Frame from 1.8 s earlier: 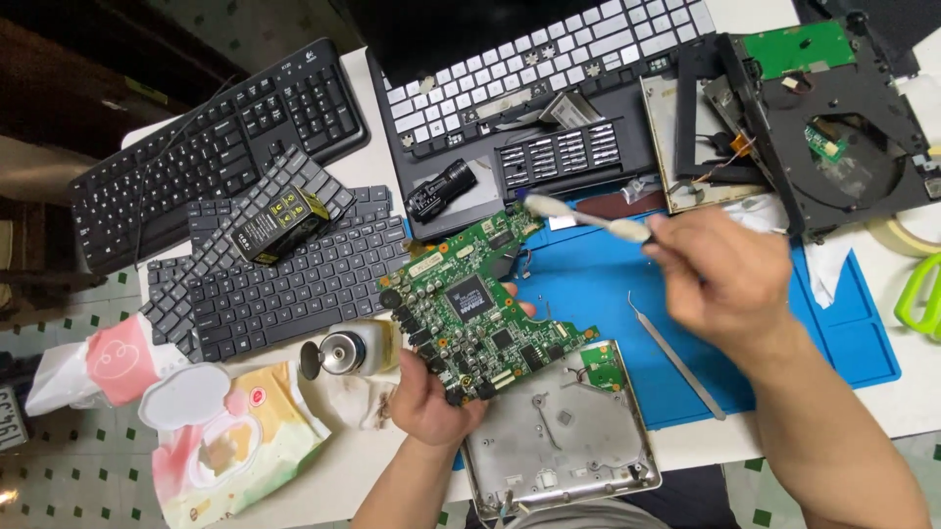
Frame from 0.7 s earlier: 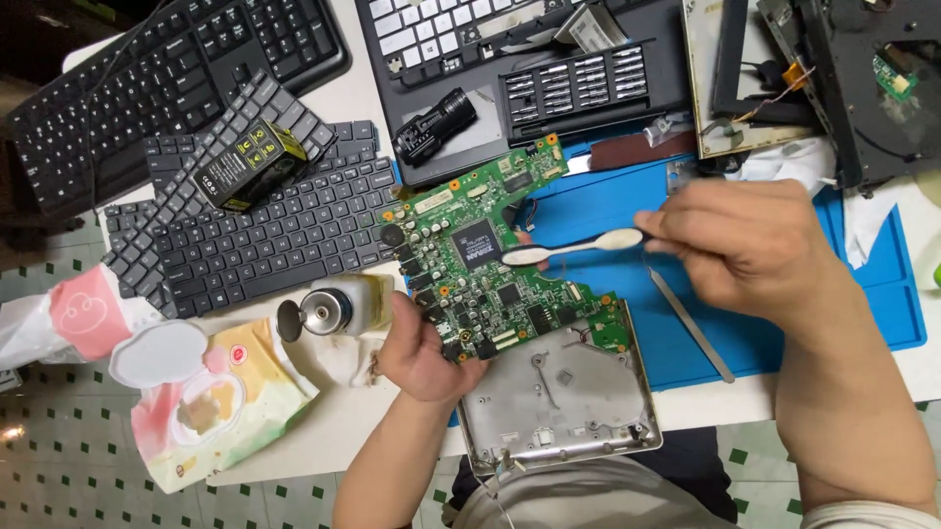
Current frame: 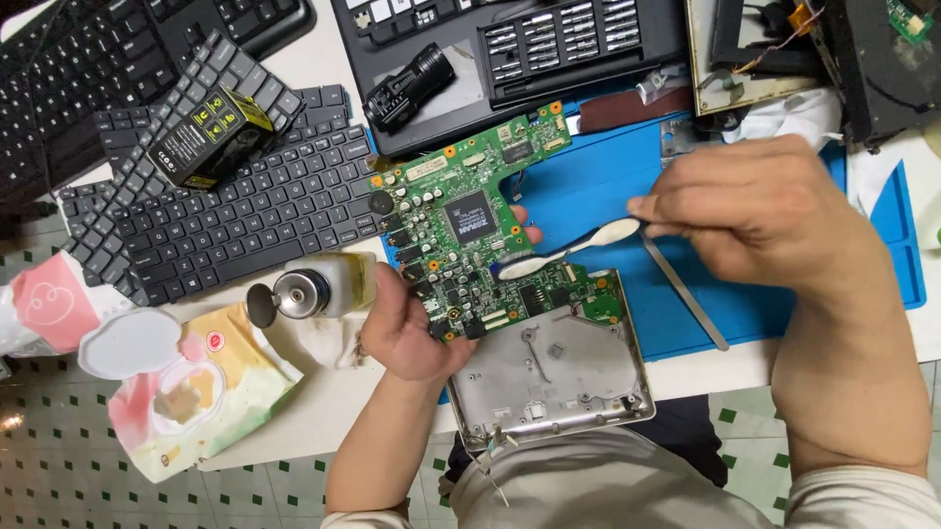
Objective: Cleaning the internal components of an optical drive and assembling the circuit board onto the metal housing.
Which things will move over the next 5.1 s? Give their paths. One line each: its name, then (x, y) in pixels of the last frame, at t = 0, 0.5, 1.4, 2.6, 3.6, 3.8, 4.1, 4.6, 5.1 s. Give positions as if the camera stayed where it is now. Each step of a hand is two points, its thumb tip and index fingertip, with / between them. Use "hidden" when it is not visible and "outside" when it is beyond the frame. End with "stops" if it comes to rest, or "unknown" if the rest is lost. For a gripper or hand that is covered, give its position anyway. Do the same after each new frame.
green circuit board: (473, 226) (439, 220) (436, 381) (459, 366) (458, 343) (457, 342) (456, 339) (476, 359) (493, 334)
blue and white toothbrush: (620, 229) (727, 198) (647, 415) (593, 431) (560, 456) (560, 460) (583, 442) (560, 445) (531, 450)
left hand: (384, 267)/(478, 196) (364, 271)/(439, 190) (382, 459)/(434, 347) (400, 441)/(457, 333) (375, 410)/(457, 308) (376, 404)/(459, 310) (377, 403)/(457, 309) (385, 424)/(472, 327) (404, 389)/(451, 329)
right hand: (646, 212)/(644, 214) (746, 206)/(758, 176) (682, 406)/(660, 404) (629, 433)/(613, 428) (611, 494)/(599, 440) (600, 517)/(594, 461) (627, 445)/(611, 441) (593, 442)/(584, 434) (565, 442)/(561, 428)

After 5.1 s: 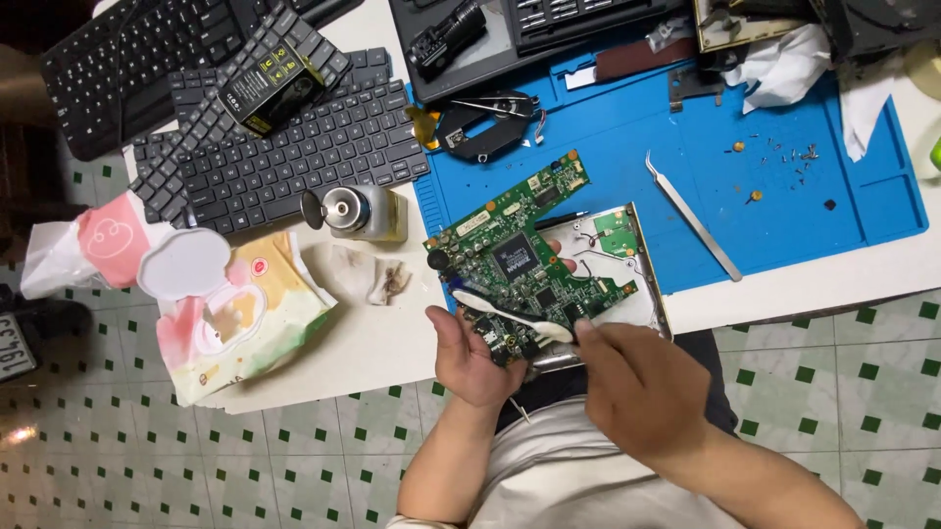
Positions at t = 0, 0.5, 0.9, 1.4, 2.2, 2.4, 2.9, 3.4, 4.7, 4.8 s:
green circuit board: (515, 263) (508, 267) (490, 270) (504, 283) (495, 289) (483, 294) (464, 320) (544, 351) (679, 293) (668, 290)
blue and white toothbrush: (553, 332) (580, 301) (690, 263) (637, 282) (631, 252) (765, 190) (712, 190) (698, 190) stops
silver metal housing: (600, 279) (600, 279) (600, 279) (600, 279) (600, 279) (600, 279) (600, 279) (600, 279) (548, 289) (545, 289)
left hand: (431, 310)/(475, 262) (442, 315)/(468, 305) (410, 311)/(451, 276) (425, 318)/(449, 373) (419, 326)/(440, 371) (409, 336)/(433, 380) (442, 360)/(455, 296) (540, 445)/(514, 395) (463, 242)/(466, 244) (462, 238)/(464, 240)
right hand: (584, 344)/(580, 328) (612, 306)/(597, 316) (713, 290)/(714, 273) (669, 299)/(657, 286) (665, 268)/(655, 258) (797, 215)/(792, 201) (732, 209)/(742, 203) (595, 444)/(595, 359) (724, 400)/(748, 334) (710, 394)/(735, 330)

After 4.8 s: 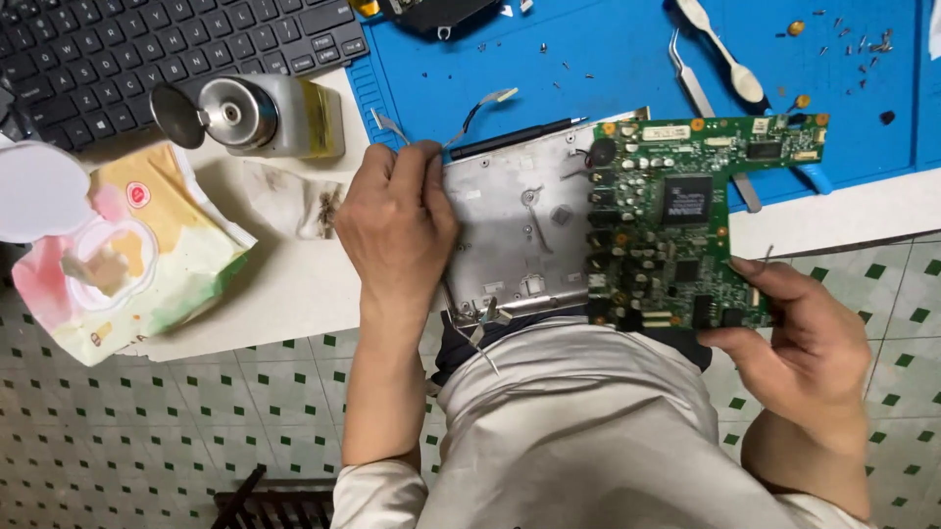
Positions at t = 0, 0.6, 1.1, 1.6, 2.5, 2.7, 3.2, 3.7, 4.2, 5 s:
green circuit board: (682, 217) (689, 179) (577, 199) (529, 213) (534, 219) (526, 223) (523, 221) (529, 214) (531, 214) (513, 223)
left hand: (429, 151)/(431, 153) (428, 186)/(414, 164) (527, 370)/(496, 292) (482, 328)/(479, 327) (484, 333)/(484, 327) (484, 332)/(483, 329) (477, 340)/(480, 329) (460, 325)/(493, 297) (507, 315)/(497, 312) (510, 314)/(498, 314)
right hand: (715, 339)/(757, 269) (698, 291)/(743, 241) (600, 300)/(631, 247) (562, 311)/(585, 252) (574, 313)/(593, 255) (567, 316)/(584, 257) (564, 314)/(578, 255) (568, 306)/(588, 250) (570, 305)/(589, 251) (548, 312)/(568, 257)

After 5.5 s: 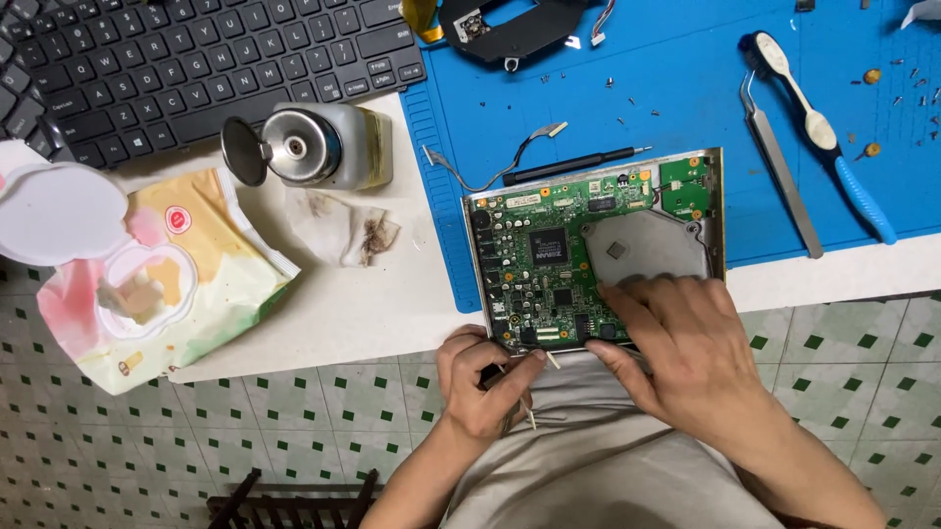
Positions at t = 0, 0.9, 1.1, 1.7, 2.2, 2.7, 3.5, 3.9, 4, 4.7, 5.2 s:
green circuit board: (551, 256) (551, 257) (552, 257) (552, 257) (552, 257) (575, 251) (570, 278) (569, 259) (553, 254) stops
silver metal housing: (595, 254) (597, 256) (595, 256) (596, 257) (615, 262) (615, 262) (615, 262) (615, 262) (615, 262) (615, 262) (593, 256)
left hand: (541, 355)/(537, 351) (535, 358)/(539, 350) (536, 360)/(538, 351) (517, 365)/(536, 352) (465, 388)/(490, 370) (610, 221)/(622, 157) (602, 212)/(605, 176) (578, 294)/(583, 271) (574, 318)/(588, 276) (568, 318)/(592, 261) (492, 329)/(470, 291)
right hand: (589, 348)/(604, 292) (608, 321)/(606, 298) (607, 312)/(607, 297) (658, 298)/(628, 289) (648, 215)/(671, 198) (682, 196)/(689, 202) (685, 214)/(698, 203) (657, 348)/(654, 322) (642, 353)/(646, 321) (685, 334)/(657, 320) (628, 352)/(662, 326)

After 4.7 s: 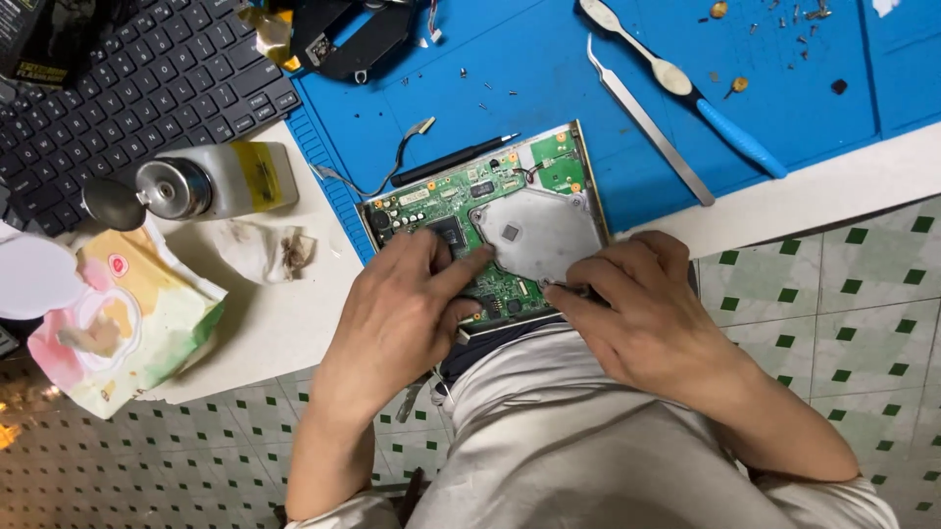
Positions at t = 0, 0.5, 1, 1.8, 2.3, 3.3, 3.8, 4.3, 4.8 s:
left hand: (475, 303)/(487, 245) (416, 323)/(391, 290) (408, 308)/(401, 290) (412, 303)/(409, 306) (414, 306)/(387, 266) (414, 306)/(394, 267) stops
right hand: (588, 303)/(553, 293) (536, 327)/(567, 298) (545, 327)/(559, 311) (506, 292)/(498, 277) (514, 297)/(497, 275) (516, 299)/(496, 273) (516, 299)/(497, 276) (516, 294)/(506, 276) (521, 290)/(518, 290)

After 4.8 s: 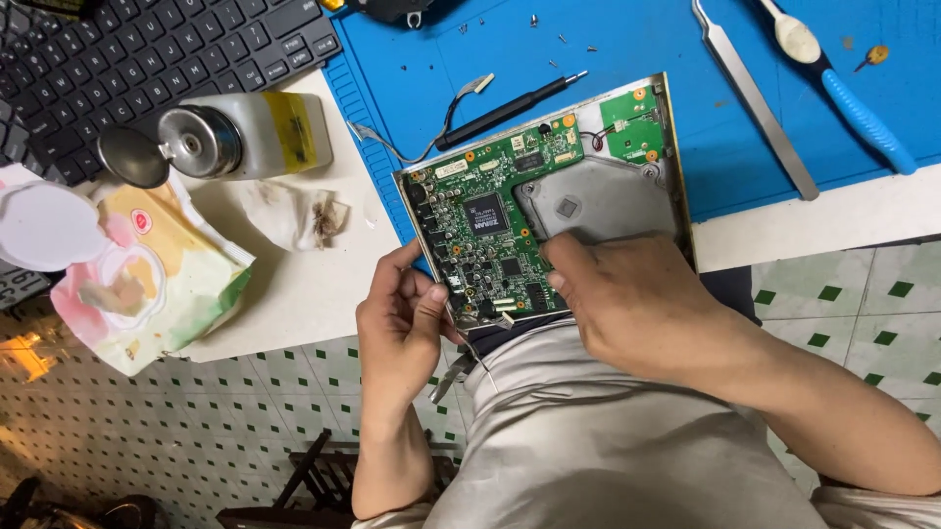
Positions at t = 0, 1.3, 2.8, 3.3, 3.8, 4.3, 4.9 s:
green circuit board: (491, 225) (490, 220) (500, 223) (503, 228) (498, 261) (464, 254) (471, 237)
silver metal housing: (547, 209) (537, 201) (545, 207) (549, 214) (568, 206) (529, 195) (541, 170)
left hand: (441, 287)/(426, 244) (453, 298)/(423, 243) (467, 285)/(428, 243) (469, 309)/(455, 278) (498, 333)/(493, 314) (506, 267)/(456, 226) (519, 259)/(464, 216)
right hand: (564, 278)/(561, 278) (598, 251)/(566, 264) (565, 272)/(560, 248) (725, 269)/(745, 271) (641, 273)/(639, 226) (599, 230)/(623, 147) (592, 209)/(616, 122)

